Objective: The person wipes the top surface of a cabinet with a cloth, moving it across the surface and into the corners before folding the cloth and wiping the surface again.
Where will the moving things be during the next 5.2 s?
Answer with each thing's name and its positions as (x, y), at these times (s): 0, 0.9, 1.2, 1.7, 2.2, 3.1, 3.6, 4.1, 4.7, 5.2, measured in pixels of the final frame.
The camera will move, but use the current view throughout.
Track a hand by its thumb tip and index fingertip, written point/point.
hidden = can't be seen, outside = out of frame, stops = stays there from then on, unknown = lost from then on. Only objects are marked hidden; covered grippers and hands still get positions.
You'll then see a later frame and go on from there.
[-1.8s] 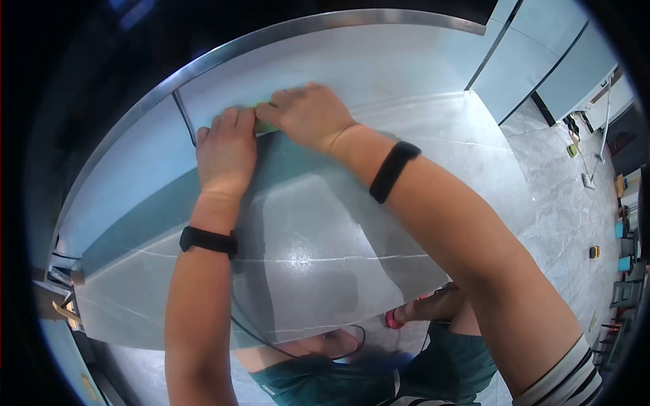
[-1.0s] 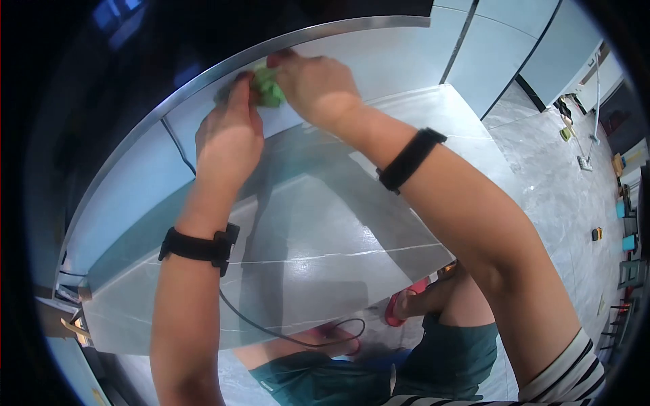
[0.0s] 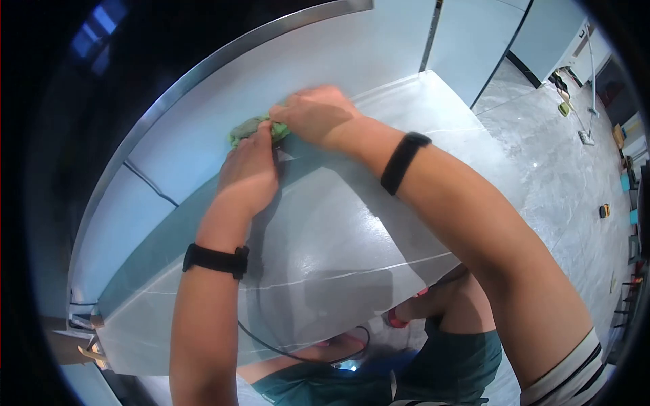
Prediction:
green cloth: (260, 130) (320, 72) (329, 92) outside (399, 83) (429, 109) (484, 217) (468, 186) (440, 112) (462, 210)
left hand: (263, 155)/(262, 120) (322, 107)/(328, 70) (328, 117)/(333, 86) (392, 6)/outside (388, 98)/(387, 77) (415, 137)/(422, 123) (467, 263)/(472, 240) (467, 226)/(463, 195) (443, 150)/(433, 123) (463, 274)/(456, 223)
right hand: (289, 117)/(282, 117) (353, 71)/(343, 63) (359, 85)/(352, 85) outside (417, 76)/(409, 70) (446, 126)/(434, 123) (489, 246)/(487, 237) (479, 222)/(473, 203) (449, 149)/(441, 128) (466, 253)/(462, 224)

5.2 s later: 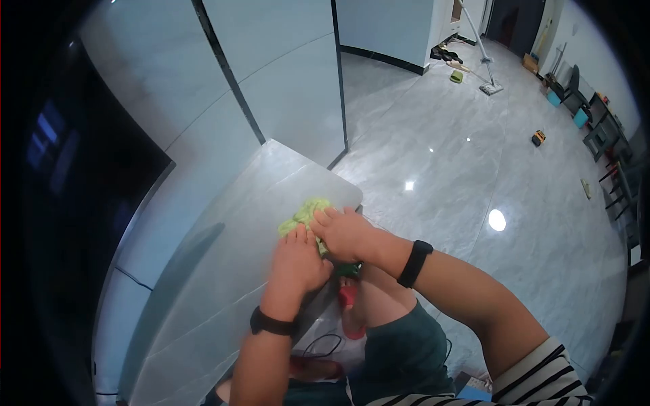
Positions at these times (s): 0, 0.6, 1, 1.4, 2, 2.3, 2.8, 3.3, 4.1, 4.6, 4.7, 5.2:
green cloth: (307, 218) (282, 171) (268, 149) (281, 177) (295, 204) (279, 167) (263, 143) (287, 164) (325, 197) (302, 165) (298, 160) (294, 158)
left hand: (325, 259)/(307, 229) (293, 199)/(286, 188) (278, 170)/(273, 170) (291, 204)/(289, 192) (304, 240)/(298, 214) (283, 193)/(280, 179) (270, 161)/(270, 148) (297, 190)/(291, 172) (330, 230)/(325, 206) (310, 178)/(309, 166) (305, 170)/(306, 158) (306, 164)/(302, 153)
right hand: (329, 245)/(318, 227) (296, 194)/(291, 183) (278, 166)/(275, 156) (303, 194)/(293, 186) (316, 235)/(303, 212) (295, 193)/(287, 173) (275, 160)/(272, 151) (298, 184)/(295, 166) (341, 226)/(332, 201) (321, 180)/(315, 158) (310, 166)/(312, 153) (309, 163)/(313, 160)

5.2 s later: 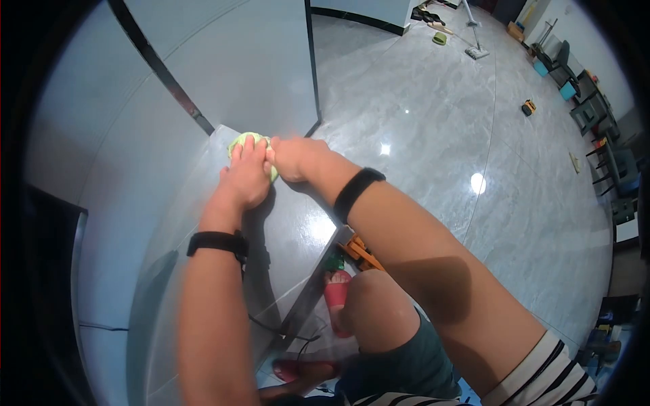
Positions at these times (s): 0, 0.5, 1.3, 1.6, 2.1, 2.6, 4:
green cloth: (252, 150) (295, 206) (263, 157) (255, 150) (267, 210) (231, 341) (190, 371)
left hand: (269, 159)/(262, 141) (313, 257)/(301, 221) (267, 196)/(265, 166) (259, 179)/(264, 150) (292, 257)/(274, 225) (264, 376)/(244, 356) (222, 392)/(201, 381)
right hand: (273, 155)/(278, 148) (324, 239)/(315, 207) (287, 216)/(279, 165) (275, 206)/(279, 166) (300, 266)/(287, 209) (275, 375)/(243, 336) (228, 383)/(202, 364)

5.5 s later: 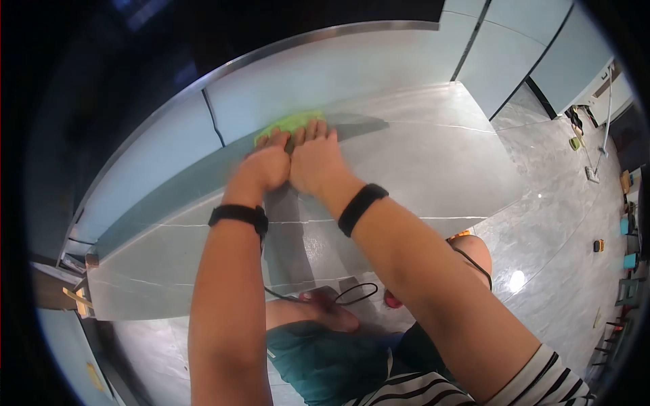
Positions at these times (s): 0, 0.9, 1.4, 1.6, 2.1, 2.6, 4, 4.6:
green cloth: (289, 127) (319, 251) (295, 251) (266, 262) (246, 186) (236, 145) (248, 266) (209, 180)
left hand: (284, 156)/(283, 135) (322, 284)/(310, 253) (312, 294)/(302, 259) (279, 307)/(268, 273) (253, 221)/(248, 188) (240, 171)/(236, 145) (262, 302)/(249, 270) (214, 202)/(210, 182)
right hand: (292, 159)/(303, 128) (344, 293)/(341, 255) (319, 288)/(310, 252) (287, 298)/(278, 263) (261, 216)/(258, 188) (248, 173)/(247, 144) (269, 298)/(257, 266) (221, 204)/(216, 176)

